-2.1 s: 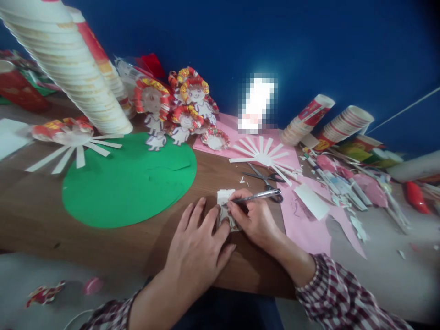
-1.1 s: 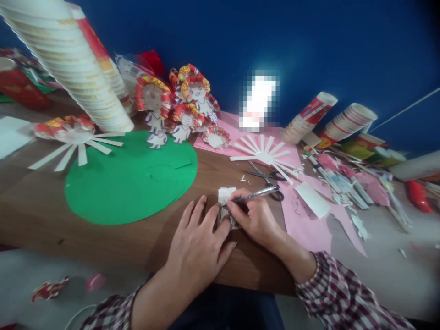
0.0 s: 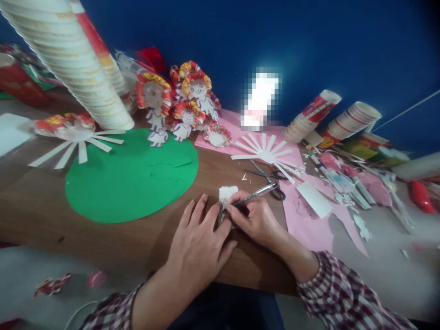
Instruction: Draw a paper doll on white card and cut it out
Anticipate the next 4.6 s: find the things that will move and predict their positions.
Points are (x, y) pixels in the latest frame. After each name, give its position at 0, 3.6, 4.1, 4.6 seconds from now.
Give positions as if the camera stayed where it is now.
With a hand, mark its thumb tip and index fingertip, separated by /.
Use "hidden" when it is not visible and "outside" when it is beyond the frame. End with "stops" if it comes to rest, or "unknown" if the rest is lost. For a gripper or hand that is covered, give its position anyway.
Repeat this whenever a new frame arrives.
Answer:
black and silver pen: (252, 196) hidden hidden (285, 230)
paper doll template cutout: (225, 214) hidden (231, 202) (232, 217)

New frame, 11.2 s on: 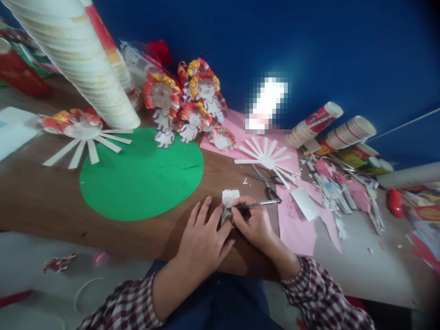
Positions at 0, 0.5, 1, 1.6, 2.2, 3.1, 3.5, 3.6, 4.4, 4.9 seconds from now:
black and silver pen: (256, 204) (256, 204) (256, 203) (255, 203) (256, 203) (255, 202) (257, 201) (257, 201) (266, 198) (270, 196)
paper doll template cutout: (228, 213) (228, 212) (228, 212) (228, 212) (228, 212) (229, 211) (229, 212) (229, 213) (233, 214) (237, 226)
left hand: (233, 237)/(232, 216) (233, 237)/(232, 217) (233, 237)/(232, 218) (233, 237)/(231, 219) (232, 237)/(231, 219) (233, 237)/(231, 218) (236, 245)/(231, 219) (234, 246)/(230, 219) (228, 241)/(228, 221) (228, 258)/(234, 237)
right hand: (235, 209)/(233, 208) (234, 207)/(232, 208) (235, 206)/(232, 207) (235, 205)/(232, 204) (234, 205)/(232, 205) (235, 207)/(233, 206) (236, 208)/(234, 207) (236, 208)/(234, 207) (245, 201)/(244, 201) (249, 199)/(247, 199)

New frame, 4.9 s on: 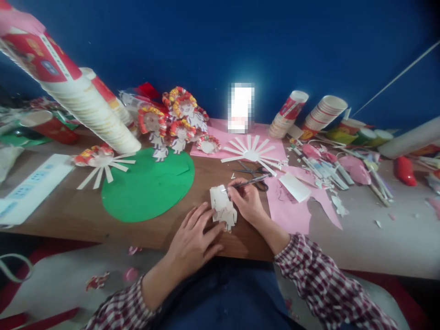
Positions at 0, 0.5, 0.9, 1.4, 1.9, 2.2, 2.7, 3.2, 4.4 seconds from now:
black and silver pen: (247, 182) (250, 182) (249, 203) (262, 208) (234, 187) (237, 188) (235, 190) (234, 193) (232, 193)
paper doll template cutout: (226, 214) (228, 216) (228, 217) (234, 220) (218, 205) stops
left hand: (220, 243)/(224, 224) (220, 242)/(226, 226) (218, 240)/(227, 227) (216, 245)/(222, 233) (205, 223)/(209, 216) (208, 225)/(211, 210) (212, 228)/(218, 213) stops
right hand: (229, 188)/(229, 189) (234, 183)/(235, 184) (238, 195)/(234, 194) (242, 204)/(240, 202) (220, 190)/(215, 187) stops

